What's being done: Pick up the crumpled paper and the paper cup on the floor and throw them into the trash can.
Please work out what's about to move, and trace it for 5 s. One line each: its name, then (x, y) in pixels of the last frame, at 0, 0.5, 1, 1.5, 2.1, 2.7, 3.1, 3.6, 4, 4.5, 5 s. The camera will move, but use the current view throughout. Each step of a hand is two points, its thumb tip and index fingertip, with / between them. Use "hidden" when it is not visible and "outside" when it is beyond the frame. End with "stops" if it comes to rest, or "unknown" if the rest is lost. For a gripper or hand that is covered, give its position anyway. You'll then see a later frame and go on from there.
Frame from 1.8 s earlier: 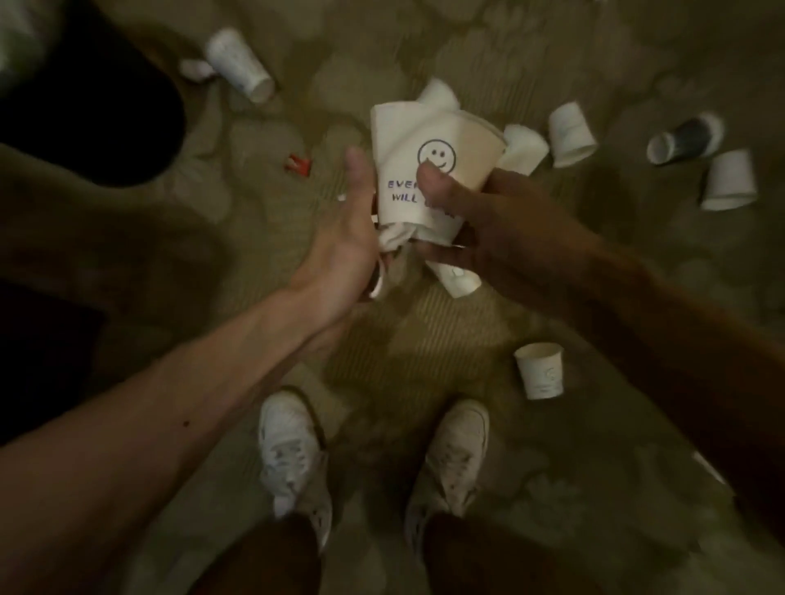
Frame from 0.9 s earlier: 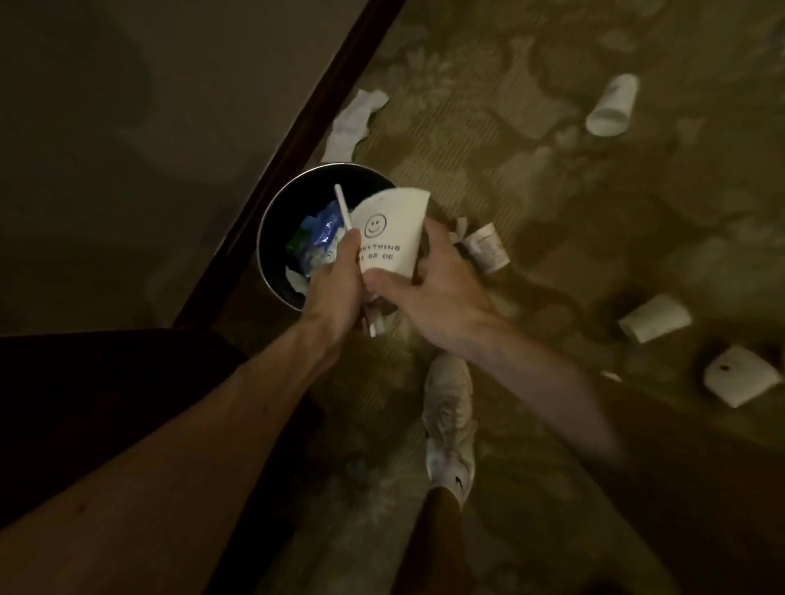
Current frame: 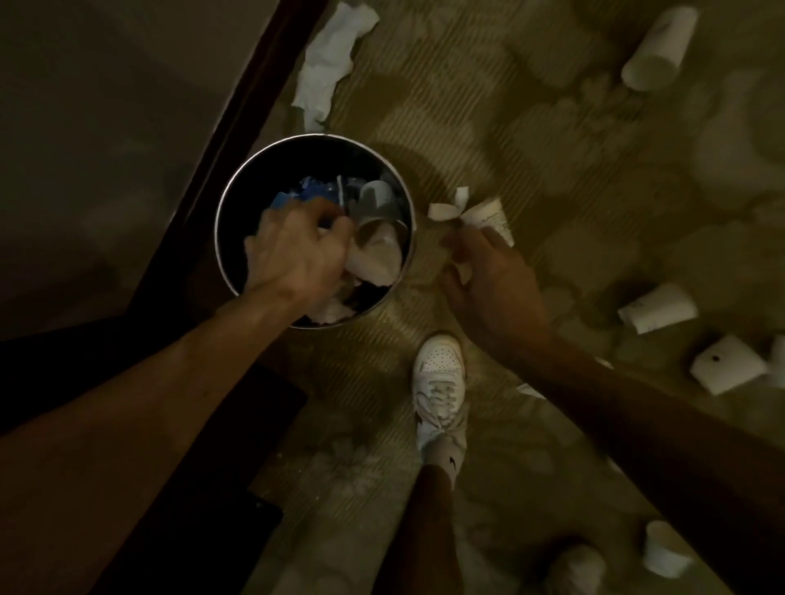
flattened smiley cup bundled with scraps: (362, 264) (426, 352) hidden hidden hidden hidden hidden hidden hidden hidden hidden
bunch of crumpled white tissues: (571, 380) (571, 380) (571, 380) (572, 379) (608, 516) (610, 490) (585, 427) (395, 340) (321, 277) (318, 275) (297, 282)
white paper cup with animal outline: (618, 442) (618, 442) (618, 442) (614, 431) outside (685, 535) (681, 440) (479, 317) (360, 253) (360, 240) (377, 227)
white smiley paper cup: (667, 548) (667, 548) (667, 548) (667, 548) (667, 548) (656, 473) (635, 382) (397, 348) (302, 249) hidden hidden
left hand: (351, 214)/(349, 217) (639, 437)/(615, 464) (577, 434)/(604, 388) (592, 380)/(584, 364) (659, 539)/(651, 527) (676, 509)/(656, 491) (655, 404)/(643, 399) (403, 273)/(402, 265) (311, 220)/(285, 202) (324, 231)/(312, 196) (515, 280)/(497, 290)
right hand: (443, 261)/(443, 240) (614, 481)/(610, 479) (604, 460)/(650, 439) (593, 434)/(632, 420) outside/(715, 573) (701, 534)/(686, 507) (714, 451)/(676, 424) (474, 335)/(530, 276) (350, 272)/(377, 224) (353, 261)/(369, 185) (503, 249)/(514, 219)

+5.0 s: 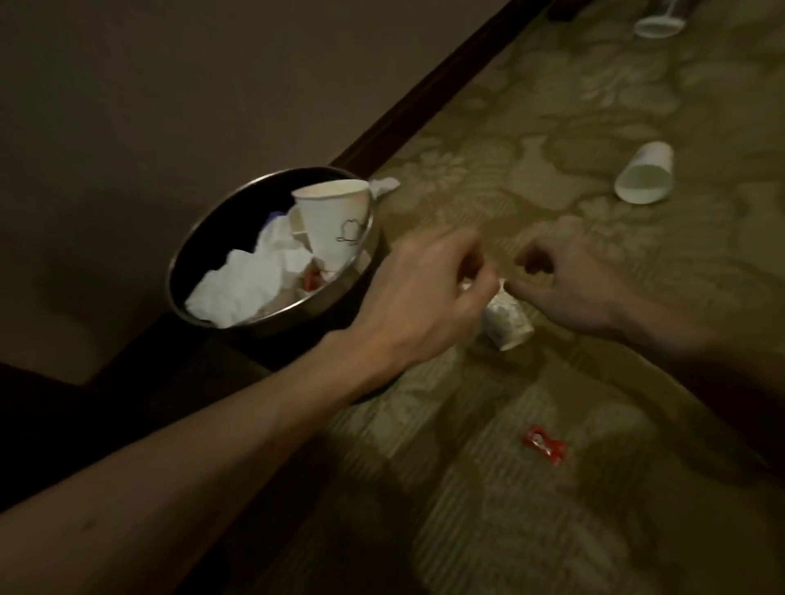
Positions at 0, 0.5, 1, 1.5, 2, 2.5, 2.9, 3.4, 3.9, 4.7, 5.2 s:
white paper cup with doodle pattern: (504, 319) (504, 311) (537, 345) (644, 443) outside outside outside outside (344, 29) (294, 268) (302, 263)
red candy wrapper: (545, 444) (545, 444) (545, 444) (568, 459) hidden hidden hidden hidden hidden hidden hidden
white smiley paper cup: outside outside outside outside outside outside outside (725, 385) (198, 118) (251, 248) (266, 240)
squashed white paper cup with black dot: outside outside outside outside outside outside outside outside (318, 132) (253, 194) (310, 215)
left hand: (495, 258)/(473, 275) (471, 319)/(482, 285) (472, 339)/(475, 341) (590, 468)/(568, 456) (631, 449)/(645, 457) outside outside (763, 407)/(702, 390) (218, 81)/(164, 64) (226, 185)/(212, 150) (272, 226)/(291, 221)
right hand: (499, 281)/(512, 260) (494, 334)/(518, 295) (533, 377)/(548, 363) (640, 485)/(650, 465) (784, 574)/outside outside outside outside (317, 120)/(373, 56) (250, 235)/(274, 176) (252, 268)/(282, 213)

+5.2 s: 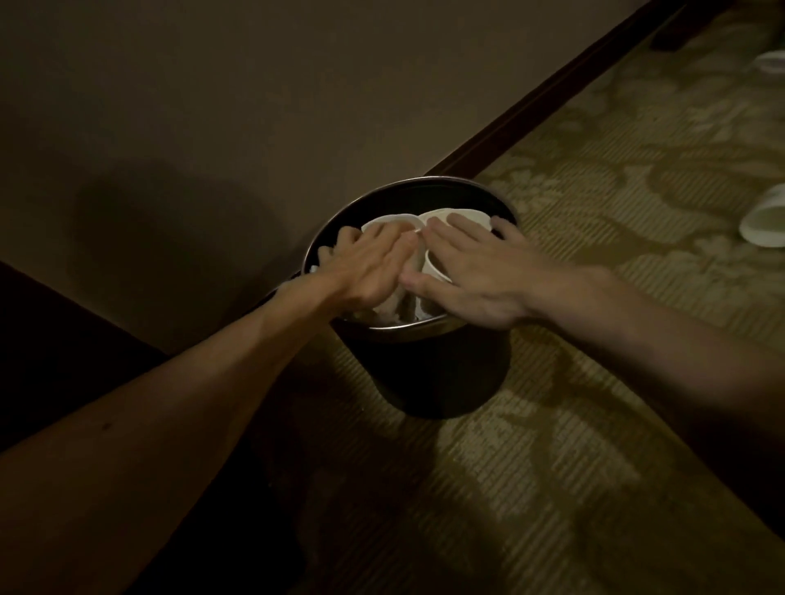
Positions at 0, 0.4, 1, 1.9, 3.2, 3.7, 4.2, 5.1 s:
white paper cup with cartoon face: outside outside outside hidden hidden hidden hidden (393, 111)
left hand: (415, 232)/(417, 229) (500, 182)/(477, 239) unknown
right hand: (403, 272)/(420, 221) (576, 332)/(568, 295) unknown

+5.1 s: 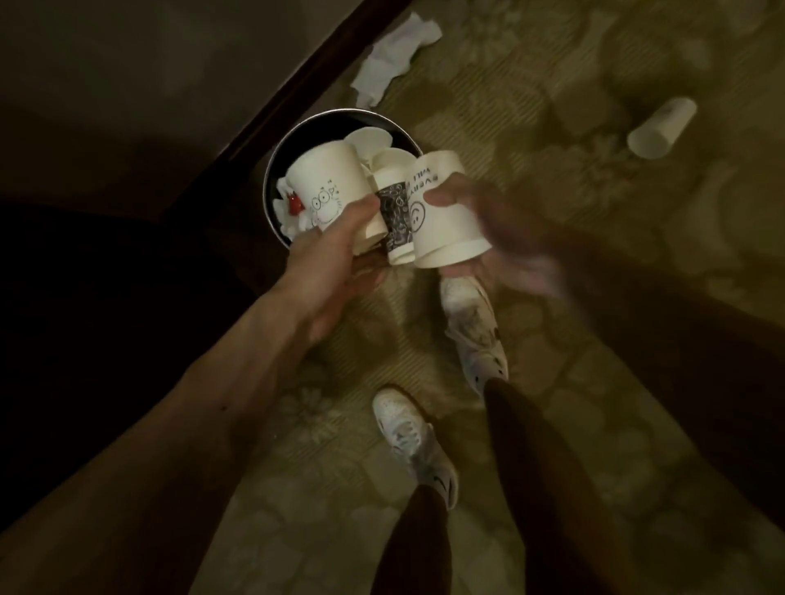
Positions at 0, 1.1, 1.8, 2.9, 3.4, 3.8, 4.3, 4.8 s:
white paper cup with cartoon face: (335, 194) (303, 173) (290, 169) hidden hidden hidden hidden hidden
black patterned paper cup: (396, 209) (334, 147) hidden (385, 166) (385, 166) (385, 166) (385, 166) hidden
white smiley paper cup: (444, 210) (346, 172) (362, 178) (362, 178) (362, 178) (362, 178) (362, 178) hidden
long white tissue: (392, 58) (392, 58) (392, 58) (392, 58) (406, 72) (416, 84) (577, 89) (680, 161)
left hand: (376, 204)/(373, 217) (323, 174)/(293, 179) (278, 162)/(281, 192) (468, 40)/(454, 59) unknown
right hand: (420, 203)/(410, 199) (328, 194)/(346, 126) (300, 165)/(340, 88) (528, 66)/(526, 62) unknown

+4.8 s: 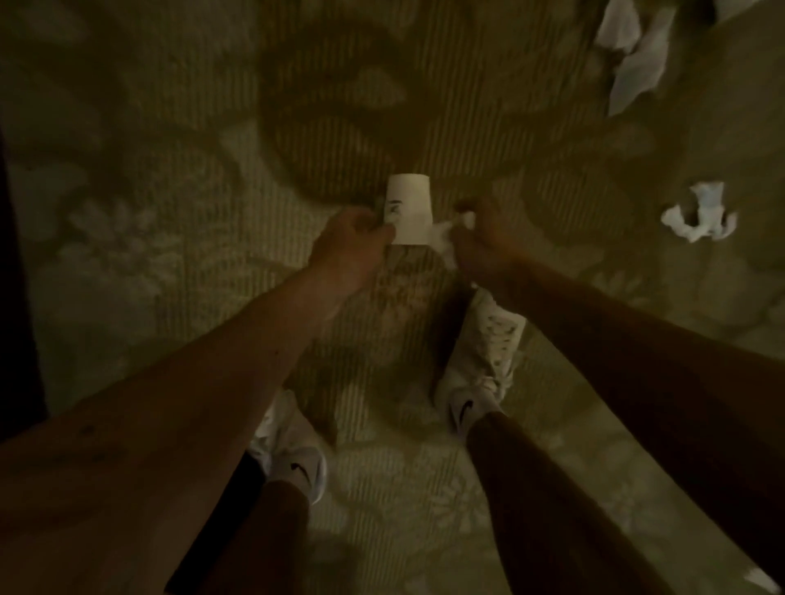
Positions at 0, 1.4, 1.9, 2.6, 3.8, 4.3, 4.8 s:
long white tissue: (451, 238) (670, 311) (670, 311) hidden hidden outside outside
white paper cup with round cartoon logo: (408, 210) (684, 275) (692, 278) hidden hidden outside outside
twisted crumpled white tissue: (700, 215) (700, 215) (724, 237) hidden hidden hidden hidden
left hand: (397, 218)/(381, 210) (673, 250)/(733, 232) (748, 225)/(739, 235) unknown
right hand: (452, 222)/(457, 203) (765, 234)/(711, 254) outside/(732, 249) unknown

